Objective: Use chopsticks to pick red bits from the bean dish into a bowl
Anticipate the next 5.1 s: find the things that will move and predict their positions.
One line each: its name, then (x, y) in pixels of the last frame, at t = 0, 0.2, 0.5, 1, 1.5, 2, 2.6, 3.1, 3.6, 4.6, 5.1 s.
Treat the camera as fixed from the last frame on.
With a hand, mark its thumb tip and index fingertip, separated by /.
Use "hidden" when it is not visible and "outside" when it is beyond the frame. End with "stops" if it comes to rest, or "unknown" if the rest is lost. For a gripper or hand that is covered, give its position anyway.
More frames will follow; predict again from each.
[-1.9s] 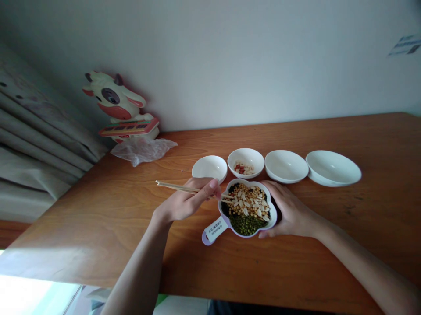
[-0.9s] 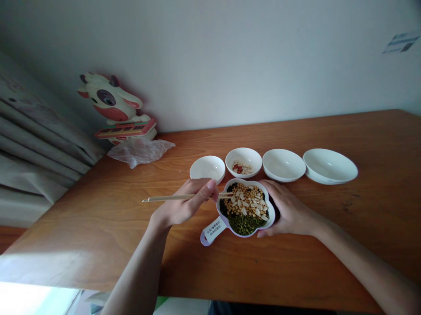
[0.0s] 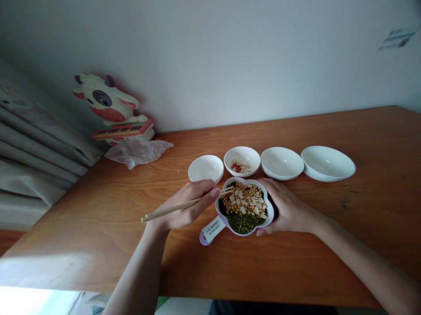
pair of wooden chopsticks: (189, 204) (187, 205) (191, 208) (190, 208) (192, 208) (196, 214) (192, 209) (193, 209) (196, 210) (195, 208) (197, 202)
left hand: (219, 191)/(207, 204) (219, 194)/(207, 207) (222, 195)/(212, 208) (223, 196)/(211, 213) (225, 197)/(218, 212) (227, 201)/(217, 217) (220, 194)/(217, 213) (224, 195)/(216, 211) (228, 196)/(217, 210) (226, 195)/(218, 209) (224, 191)/(219, 208)

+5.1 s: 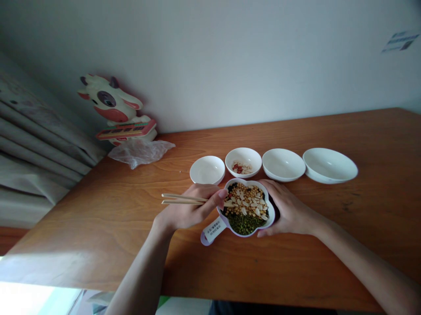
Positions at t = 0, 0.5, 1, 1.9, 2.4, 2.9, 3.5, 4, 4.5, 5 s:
pair of wooden chopsticks: (199, 202) (194, 205) (195, 210) (198, 209) (200, 210) (199, 208) (195, 206) (198, 202) (194, 208) (196, 213)
left hand: (226, 192)/(220, 208) (225, 195)/(220, 213) (228, 201)/(218, 216) (231, 200)/(222, 216) (232, 204)/(227, 216) (229, 199)/(222, 214) (228, 198)/(216, 212) (225, 190)/(217, 209) (229, 195)/(220, 210) (233, 201)/(221, 217)

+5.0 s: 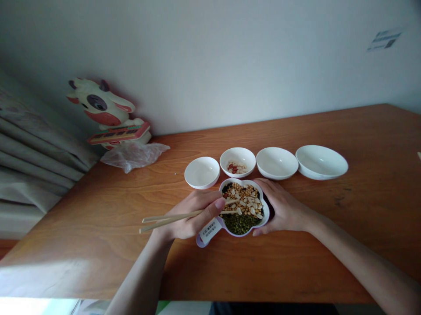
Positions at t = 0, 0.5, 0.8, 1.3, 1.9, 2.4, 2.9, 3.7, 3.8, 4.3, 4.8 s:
pair of wooden chopsticks: (190, 215) (197, 209) (187, 200) (189, 192) (193, 194) (191, 190) (193, 206) (196, 211) (196, 211) (187, 200) (190, 200)
left hand: (226, 202)/(215, 218) (229, 201)/(221, 200) (214, 189)/(211, 206) (203, 179)/(220, 191) (202, 186)/(212, 207) (198, 177)/(201, 199) (215, 196)/(216, 212) (221, 200)/(217, 212) (221, 201)/(217, 212) (215, 187)/(201, 211) (219, 188)/(215, 212)

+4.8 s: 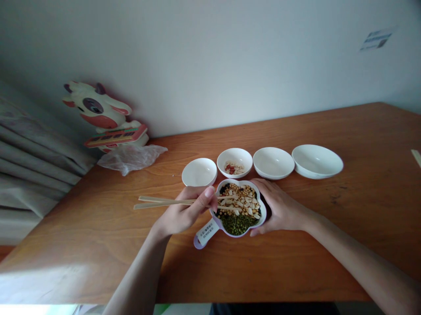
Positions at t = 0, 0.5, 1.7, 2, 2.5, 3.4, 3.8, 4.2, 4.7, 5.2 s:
pair of wooden chopsticks: (187, 202) (187, 201) (197, 196) (199, 195) (200, 195) (206, 185) (188, 194) (194, 206) (194, 214) (202, 217)
left hand: (215, 190)/(212, 214) (209, 182)/(214, 210) (218, 179)/(218, 208) (220, 181)/(223, 211) (223, 182)/(223, 210) (225, 168)/(226, 183) (208, 177)/(217, 201) (218, 191)/(219, 210) (222, 202)/(215, 217) (228, 207)/(220, 220)

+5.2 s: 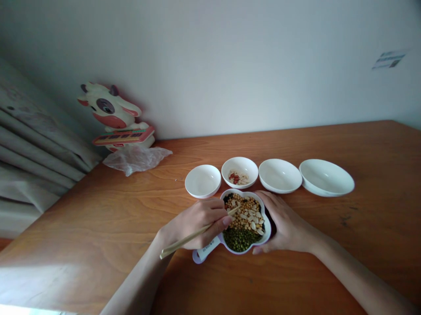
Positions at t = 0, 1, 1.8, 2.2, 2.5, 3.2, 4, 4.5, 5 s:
pair of wooden chopsticks: (203, 229) (201, 217) (201, 221) (203, 221) (206, 230) (206, 233) (208, 238) (209, 240) (212, 212)
left hand: (231, 220)/(222, 234) (228, 207)/(223, 226) (228, 210)/(222, 228) (228, 206)/(226, 226) (234, 218)/(226, 232) (234, 221)/(225, 232) (237, 225)/(227, 231) (238, 227)/(225, 230) (231, 193)/(227, 199)

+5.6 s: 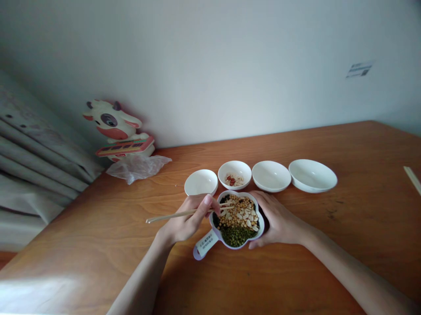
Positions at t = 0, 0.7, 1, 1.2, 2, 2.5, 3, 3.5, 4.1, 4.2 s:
pair of wooden chopsticks: (191, 213) (199, 212) (200, 211) (202, 212) (200, 231) (198, 229) (197, 206) (200, 208) (201, 209) (202, 211)
left hand: (209, 197)/(217, 216) (217, 195)/(220, 215) (219, 194)/(222, 214) (219, 194)/(224, 213) (222, 218)/(216, 224) (223, 216)/(222, 226) (213, 189)/(221, 210) (217, 192)/(223, 211) (219, 194)/(223, 212) (220, 195)/(223, 212)

